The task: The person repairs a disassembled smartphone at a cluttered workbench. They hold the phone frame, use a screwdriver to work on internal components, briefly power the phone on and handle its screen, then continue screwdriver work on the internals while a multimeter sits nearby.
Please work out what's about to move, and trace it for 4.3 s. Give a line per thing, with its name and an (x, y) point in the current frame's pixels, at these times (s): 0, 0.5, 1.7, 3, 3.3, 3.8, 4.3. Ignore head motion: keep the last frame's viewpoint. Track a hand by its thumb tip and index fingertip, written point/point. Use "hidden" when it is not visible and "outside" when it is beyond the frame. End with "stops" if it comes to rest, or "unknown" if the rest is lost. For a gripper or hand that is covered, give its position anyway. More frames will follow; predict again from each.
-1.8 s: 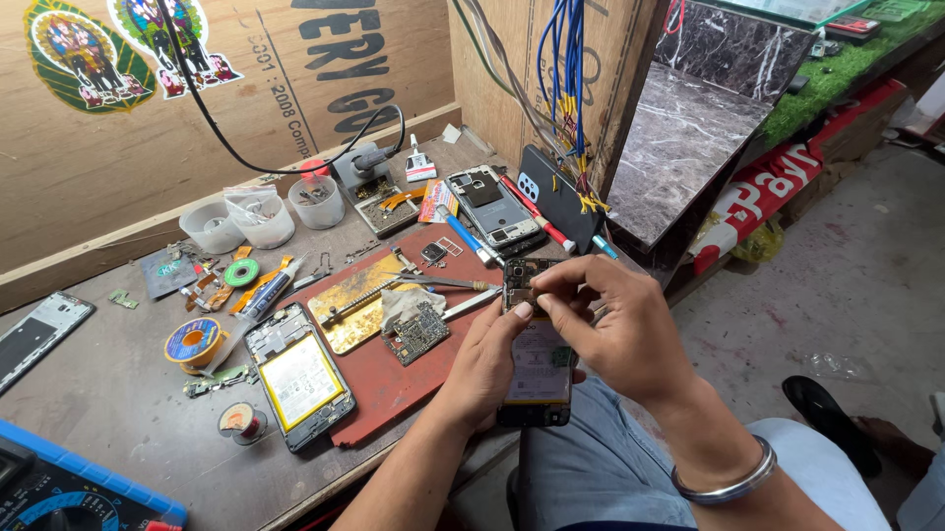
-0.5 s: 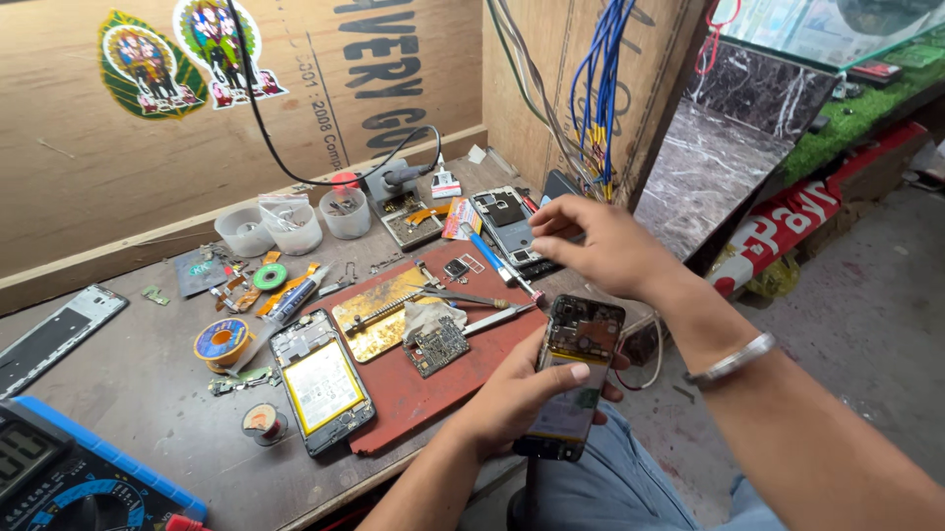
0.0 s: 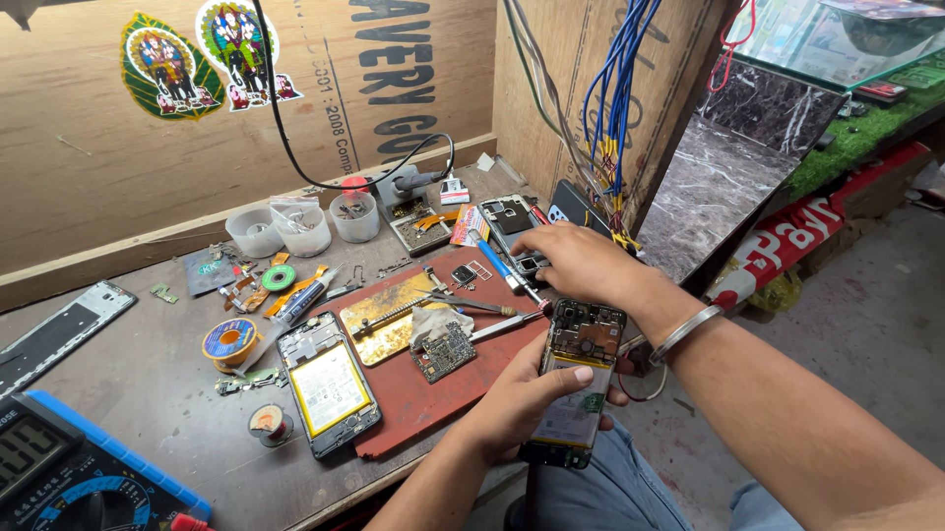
smartphone with exposed battery: (573, 383) (573, 383) (542, 350) stops
silver and black phone midframe: (515, 236) (516, 238) (563, 233) (538, 341) stops
left hand: (588, 374)/(603, 339) (587, 373)/(602, 337) (486, 294)/(573, 307) (472, 293)/(550, 293) (475, 293)/(548, 289) (505, 310)/(557, 298) (504, 311)/(557, 298)
right hand: (543, 276)/(517, 250) (538, 270)/(519, 253) (617, 333)/(624, 291) (570, 431)/(550, 420) (566, 434)/(546, 424) (570, 439)/(553, 426) (551, 451)/(537, 429)

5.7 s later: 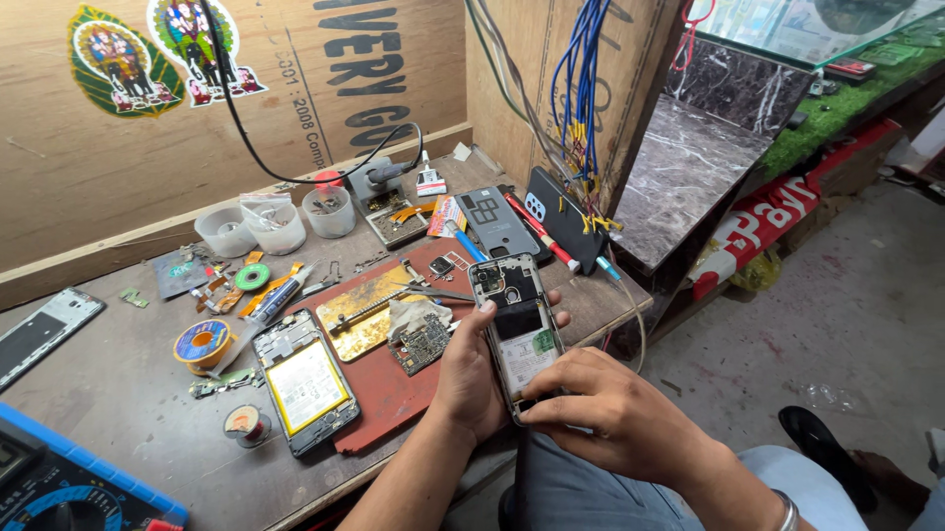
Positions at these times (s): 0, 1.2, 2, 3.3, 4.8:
smartphone with exposed battery: (521, 336) (511, 331) (517, 332) (551, 370) (548, 410)
silver and black phone midframe: (520, 333) (510, 327) (516, 328) (551, 365) (548, 405)
left hand: (489, 303)/(539, 285) (473, 302)/(523, 270) (481, 297)/(535, 275) (530, 327)/(564, 316) (526, 312)/(554, 348)
right hand: (546, 436)/(527, 419) (540, 404)/(527, 393) (595, 364)/(552, 366) (611, 327)/(585, 325) (598, 334)/(594, 354)

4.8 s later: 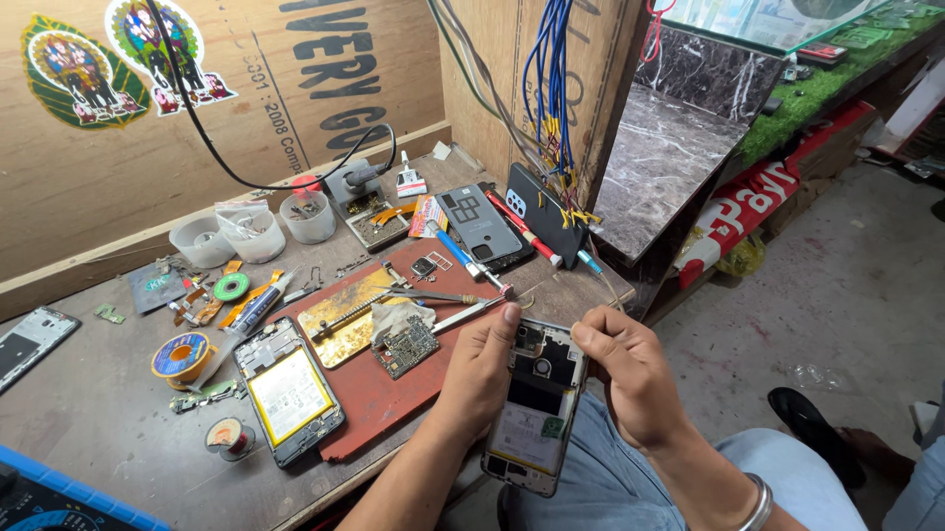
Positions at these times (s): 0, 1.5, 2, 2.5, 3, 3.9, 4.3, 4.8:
smartphone with exposed battery: (536, 406) (544, 352) (557, 331) (546, 321) (555, 306) (543, 285) (532, 280) (532, 280)
silver and black phone midframe: (536, 401) (544, 348) (557, 327) (546, 317) (555, 301) (541, 282) (531, 277) (531, 277)
left hand: (511, 309)/(540, 344) (502, 309)/(537, 319) (517, 315)/(558, 330) (504, 309)/(541, 315) (511, 312)/(550, 309) (512, 311)/(538, 298) (503, 308)/(525, 293) (506, 309)/(528, 296)
right hand: (582, 327)/(579, 348) (595, 324)/(561, 312) (609, 301)/(579, 299) (591, 323)/(559, 312) (608, 309)/(574, 298) (606, 317)/(562, 328) (611, 321)/(562, 332) (614, 322)/(559, 334)

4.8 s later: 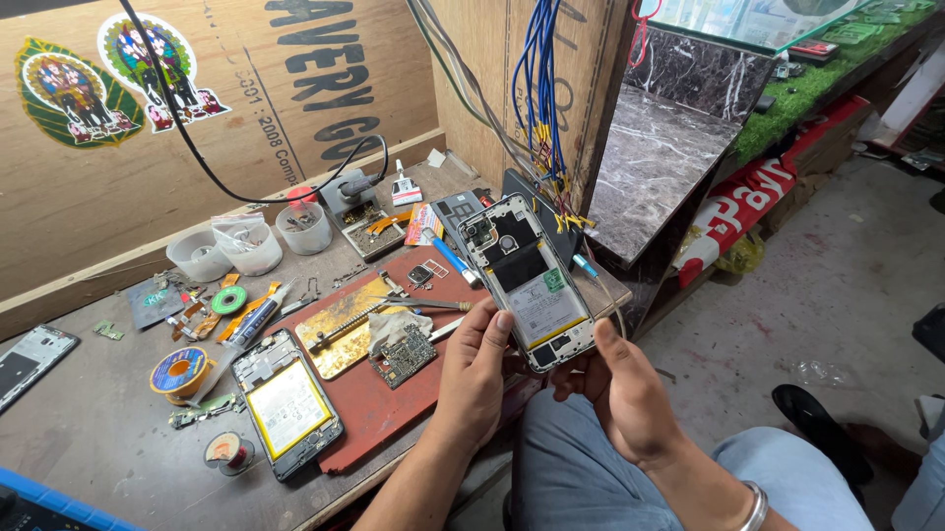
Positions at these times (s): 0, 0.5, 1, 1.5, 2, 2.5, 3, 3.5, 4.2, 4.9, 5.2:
smartphone with exposed battery: (529, 285) (489, 328) (480, 309) (484, 307) (491, 310) (504, 314) (508, 320) (511, 319) (566, 322) (571, 331) (574, 344)
silver and black phone midframe: (527, 282) (489, 328) hidden hidden hidden hidden hidden hidden hidden hidden hidden
left hand: (503, 314)/(525, 301) (496, 345)/(518, 300) (489, 316)/(502, 299) (503, 322)/(501, 302) (519, 325)/(512, 303) (528, 336)/(523, 304) (540, 345)/(534, 303) (539, 345)/(533, 304) (566, 373)/(543, 336) (550, 346)/(536, 339) (553, 358)/(545, 319)
right hand: (611, 325)/(557, 338) (565, 359)/(547, 397) (568, 360)/(561, 317) (540, 353)/(533, 312) (538, 340)/(533, 302) (520, 308)/(529, 292) (521, 298)/(529, 269) (524, 293)/(531, 246) (625, 275)/(599, 257) (590, 334)/(605, 282) (596, 346)/(598, 316)

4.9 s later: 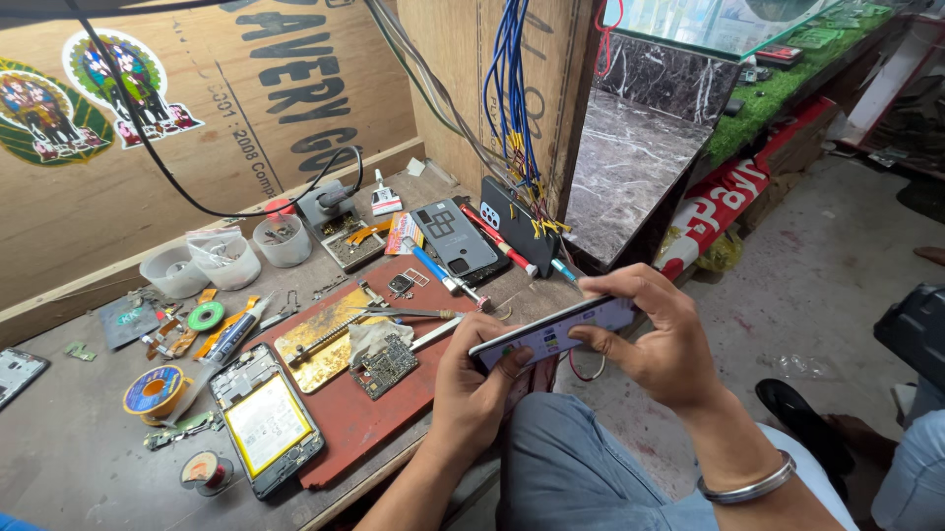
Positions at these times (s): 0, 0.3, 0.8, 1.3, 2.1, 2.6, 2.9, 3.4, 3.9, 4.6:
smartphone with exposed battery: (552, 335) (555, 348) (555, 349) (559, 331) (530, 348) (541, 364) (547, 370) (569, 335) (576, 342) (515, 383)
left hand: (532, 351)/(518, 344) (535, 362)/(526, 324) (533, 363)/(531, 343) (519, 351)/(500, 336) (512, 347)/(499, 316) (527, 366)/(532, 351) (534, 371)/(537, 356) (540, 358)/(544, 340) (543, 359)/(527, 304) (520, 371)/(541, 310)
right hand: (571, 338)/(583, 285) (577, 349)/(578, 319) (574, 350)/(578, 326) (592, 334)/(605, 316) (560, 359)/(554, 331) (556, 379)/(563, 314) (555, 366)/(552, 331) (636, 303)/(628, 277) (605, 343)/(620, 312) (526, 445)/(538, 431)

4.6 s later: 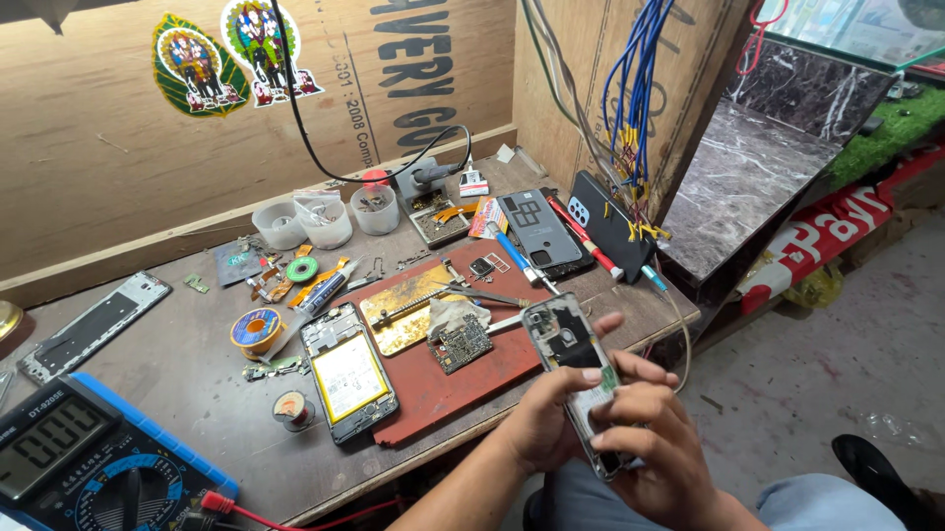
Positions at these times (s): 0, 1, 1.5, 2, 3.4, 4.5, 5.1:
smartphone with exposed battery: (582, 383) (597, 409) (582, 396) (569, 382) (611, 352) stops
silver and black phone midframe: (580, 381) (597, 405) (582, 392) (569, 377) hidden hidden hidden
silver screwdriver with pink cap: (545, 280) (546, 278) (550, 277) (607, 250) (691, 357) stops
left hand: (591, 373)/(617, 315) (589, 408)/(662, 386) (571, 383)/(644, 362) (493, 317)/(639, 324) (600, 372)/(588, 318) (587, 394)/(587, 317) (587, 394)/(587, 317)
right hand: (585, 448)/(601, 436) (552, 291)/(549, 272) (547, 297)/(555, 269) (622, 240)/(618, 225) (637, 358)/(650, 327) (643, 355)/(647, 333) (642, 358)/(653, 325)

